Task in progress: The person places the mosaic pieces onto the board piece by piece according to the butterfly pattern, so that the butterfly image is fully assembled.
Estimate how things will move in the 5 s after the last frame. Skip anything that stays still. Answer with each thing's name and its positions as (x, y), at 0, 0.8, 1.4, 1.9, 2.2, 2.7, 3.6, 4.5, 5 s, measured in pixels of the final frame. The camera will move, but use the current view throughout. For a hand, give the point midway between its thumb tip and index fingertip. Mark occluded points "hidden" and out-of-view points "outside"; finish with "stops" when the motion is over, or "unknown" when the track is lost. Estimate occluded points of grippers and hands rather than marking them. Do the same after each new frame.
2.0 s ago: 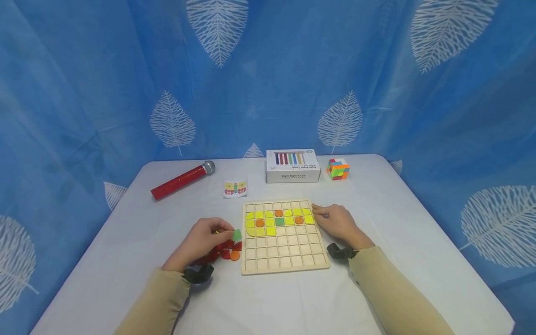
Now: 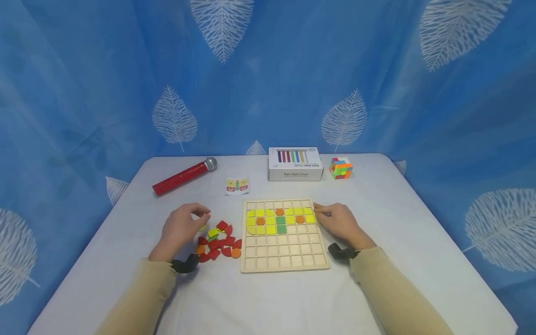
yellow square tile: (213, 234) (217, 222) (284, 228) (293, 229) stops
yellow square tile: hidden hidden hidden hidden hidden hidden (223, 229) (220, 224) (243, 226)
left hand: (214, 220) (217, 222) (283, 225) (292, 226) (292, 227) (223, 214) (222, 226) (219, 225) (241, 226)

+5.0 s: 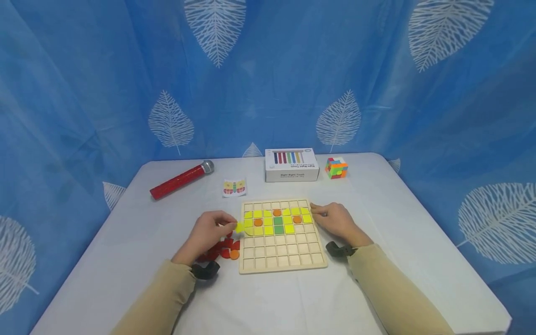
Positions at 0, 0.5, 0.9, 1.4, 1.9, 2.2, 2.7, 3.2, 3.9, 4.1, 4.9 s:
yellow square tile: (240, 227) (291, 225) (300, 226) stops
yellow quarter-circle tile: (199, 230) (199, 230) (199, 230) (199, 230) (199, 230) (199, 230) (201, 228) (250, 225) (309, 220) (310, 225) (310, 226)
left hand: (239, 227) (289, 226) (299, 224) (299, 229) (210, 220) (193, 227) (203, 228) (253, 224) (313, 221) (315, 223) (313, 228)

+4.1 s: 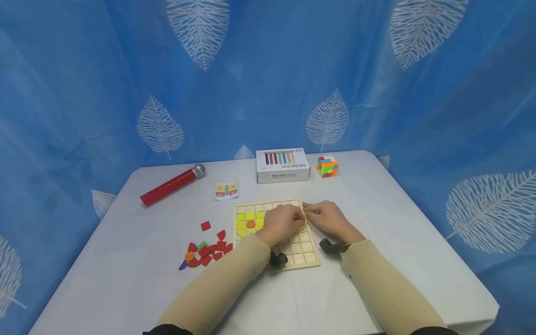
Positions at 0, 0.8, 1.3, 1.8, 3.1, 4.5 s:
left hand: (306, 223) (304, 228) (298, 220) (200, 215) (202, 223) (221, 233)

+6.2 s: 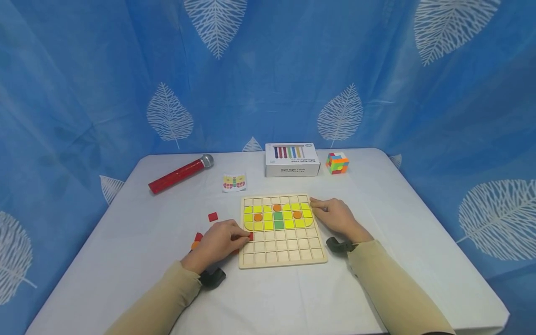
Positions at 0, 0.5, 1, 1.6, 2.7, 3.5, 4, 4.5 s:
red square tile: (213, 217) (213, 216) (213, 216) (246, 226) (258, 237) stops
red square tile: (227, 237) (227, 237) (227, 237) (227, 237) (227, 237) (226, 236) (239, 226) (262, 233)
left hand: (251, 241) (216, 216) (217, 219) (246, 225) (231, 216) (230, 239) (239, 227) (262, 233)

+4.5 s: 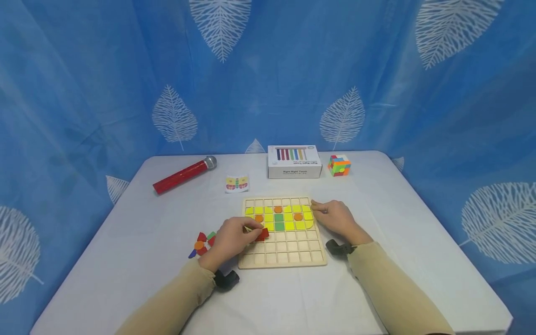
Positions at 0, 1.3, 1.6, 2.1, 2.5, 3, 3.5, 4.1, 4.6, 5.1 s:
green square tile: (211, 235) hidden (210, 234) (212, 235) (217, 230) (246, 227) (277, 231) (281, 236) stops
left hand: (264, 233) (225, 229) (217, 239) (214, 241) (218, 227) (248, 223) (277, 231) (282, 235) (264, 223) (223, 230)

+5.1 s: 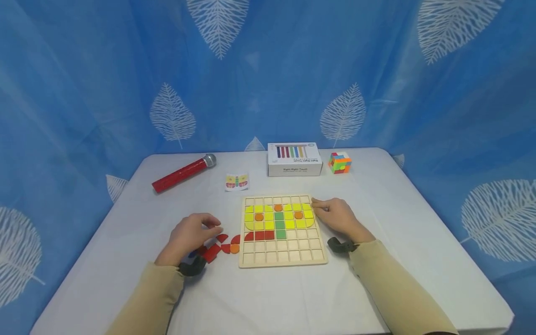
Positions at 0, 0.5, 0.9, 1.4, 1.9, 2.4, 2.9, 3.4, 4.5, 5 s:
red square tile: (209, 255) (209, 255) (210, 256) (222, 241) (270, 230) (292, 231) stops
red square tile: (215, 248) (215, 248) (215, 248) (215, 248) (215, 248) (215, 248) (215, 248) (215, 248) (218, 236) (261, 230)
left hand: (222, 229) (216, 235) (214, 256) (223, 241) (268, 231) (291, 231) (292, 234) (218, 222) (219, 236) (262, 229)

